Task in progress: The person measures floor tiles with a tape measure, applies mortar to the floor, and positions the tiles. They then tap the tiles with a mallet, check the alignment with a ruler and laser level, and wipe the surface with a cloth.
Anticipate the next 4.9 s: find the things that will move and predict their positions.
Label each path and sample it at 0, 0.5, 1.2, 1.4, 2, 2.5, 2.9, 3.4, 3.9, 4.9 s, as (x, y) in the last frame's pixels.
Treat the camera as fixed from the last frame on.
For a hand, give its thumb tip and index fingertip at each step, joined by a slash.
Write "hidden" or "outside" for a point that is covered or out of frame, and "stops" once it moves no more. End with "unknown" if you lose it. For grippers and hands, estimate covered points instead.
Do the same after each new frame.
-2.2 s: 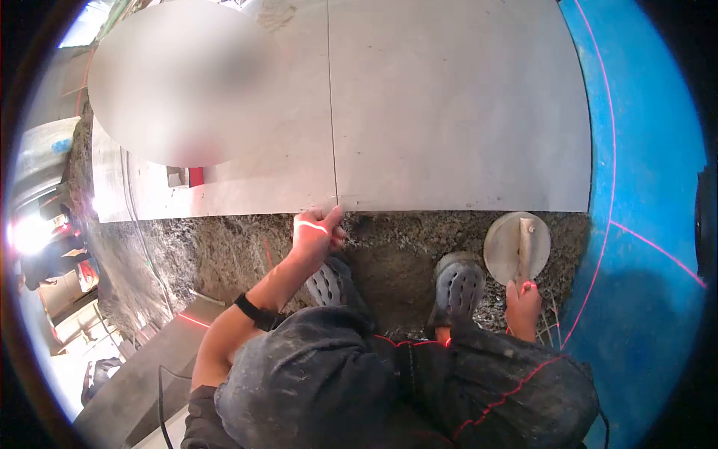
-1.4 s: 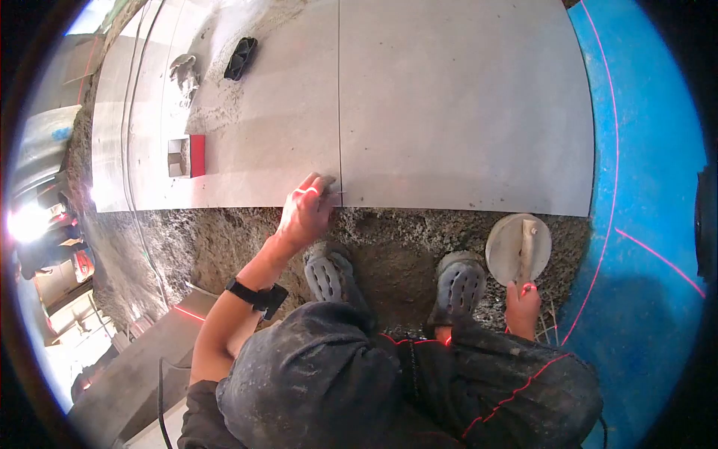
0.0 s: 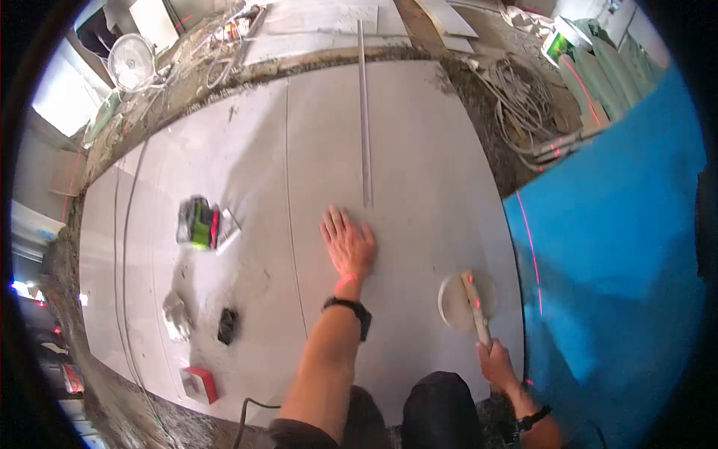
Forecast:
round-headed tile mallet with wooden handle: (477, 314) (441, 136) (426, 106) (426, 106) (427, 106) (396, 72) (381, 46) (378, 51) (392, 52) (407, 88)
long measuring tape strip: (366, 118) (366, 118) (366, 118) (366, 118) (366, 118) (366, 118) (353, 108) (350, 103) (350, 94) (344, 77)
left hand: (363, 225)/(341, 209) (359, 218)/(342, 205) (290, 77)/(295, 71) (290, 78)/(295, 72) (290, 78)/(294, 72) (335, 91)/(322, 82) (358, 106)/(358, 91) (359, 106)/(357, 90) (357, 103)/(355, 87) (289, 73)/(288, 73)
right hand: (476, 343)/(487, 345) (441, 143)/(452, 155) (423, 111)/(433, 118) (423, 112)/(433, 118) (423, 112)/(432, 118) (395, 75)/(405, 85) (375, 51)/(385, 59) (374, 58)/(384, 62) (386, 58)/(397, 65) (374, 111)/(377, 107)

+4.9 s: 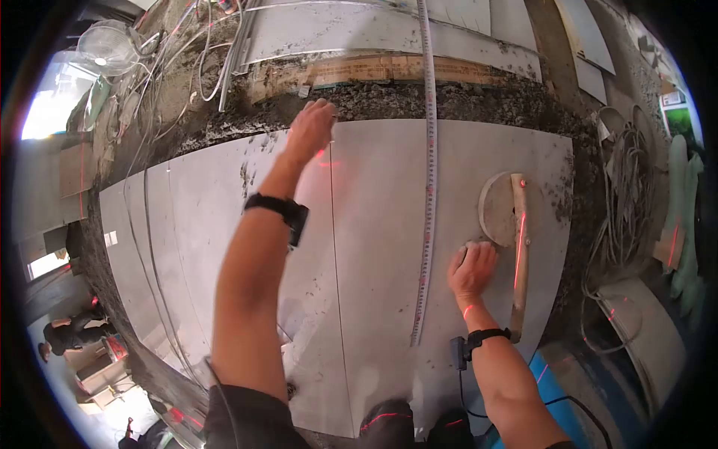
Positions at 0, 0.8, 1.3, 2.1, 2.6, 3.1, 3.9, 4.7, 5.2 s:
round-headed tile mallet with wooden handle: (521, 235) (521, 235) (521, 235) (521, 235) (521, 235) (521, 235) (517, 206) (504, 85) (492, 50)
left hand: (332, 117)/(330, 118) (332, 126)/(328, 118) (336, 117)/(333, 118) (323, 122)/(324, 119) (359, 131)/(360, 120) (409, 216)/(392, 192) (405, 218)/(378, 192) (400, 225)/(378, 201) (392, 224)/(368, 206)
right hand: (462, 249)/(469, 246) (464, 248)/(471, 242) (465, 249)/(470, 245) (461, 253)/(470, 247) (461, 254)/(469, 248) (463, 251)/(471, 246) (525, 221)/(518, 246) (521, 67)/(549, 90) (509, 34)/(514, 37)

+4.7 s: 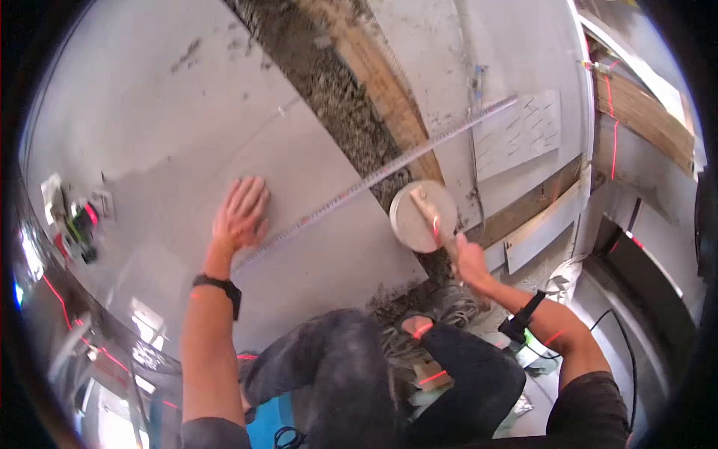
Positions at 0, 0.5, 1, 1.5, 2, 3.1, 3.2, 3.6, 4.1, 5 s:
round-headed tile mallet with wooden handle: (435, 226) (464, 199) (469, 211) (468, 208) (445, 229) (433, 211) (430, 212) (425, 211) (362, 261) (348, 266)
long measuring tape strip: (370, 181) (370, 181) (360, 215) (238, 272) (246, 296) (231, 281) (230, 279) (229, 279) (225, 275) (210, 267)
left hand: (263, 222)/(266, 190) (259, 219)/(255, 194) (316, 274)/(310, 273) (285, 320)/(285, 320) (329, 332)/(338, 333) (320, 331)/(327, 333) (320, 331)/(328, 333) (321, 332)/(328, 333) (323, 332)/(333, 336) (245, 246)/(224, 242)
right hand: (460, 235)/(453, 261) (487, 210)/(488, 208) (486, 218)/(475, 213) (482, 218)/(474, 209) (443, 246)/(446, 244) (431, 234)/(435, 231) (430, 234)/(435, 231) (425, 234)/(431, 229) (378, 287)/(383, 272) (290, 96)/(308, 96)

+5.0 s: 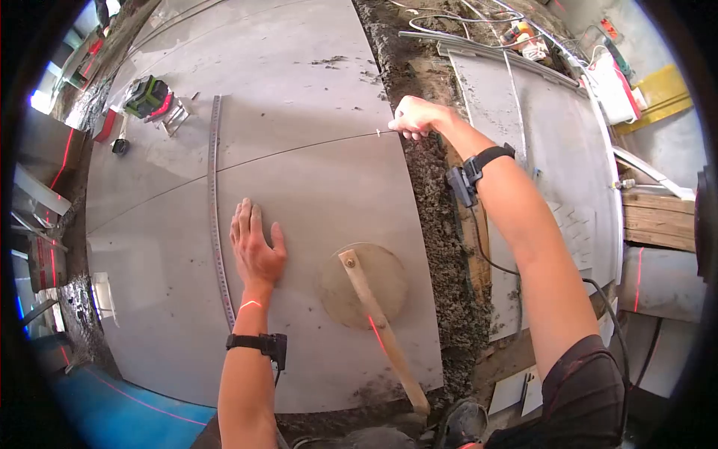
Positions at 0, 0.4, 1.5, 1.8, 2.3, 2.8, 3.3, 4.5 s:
round-headed tile mallet with wooden handle: (372, 309) (372, 309) (372, 309) (372, 309) (380, 250) (384, 223) (378, 220) (376, 220)
left hand: (274, 225)/(257, 206) (273, 226)/(257, 205) (282, 182)/(268, 152) (279, 178)/(271, 151) (288, 181)/(291, 150) (288, 181)/(290, 152) (280, 177)/(283, 153) (174, 207)/(158, 198)
right hand: (392, 124)/(405, 132) (392, 129)/(404, 135) (385, 130)/(405, 136) (410, 212)/(429, 225) (377, 297)/(379, 294) (382, 253)/(383, 259) (374, 245)/(383, 256) (372, 244)/(386, 261)

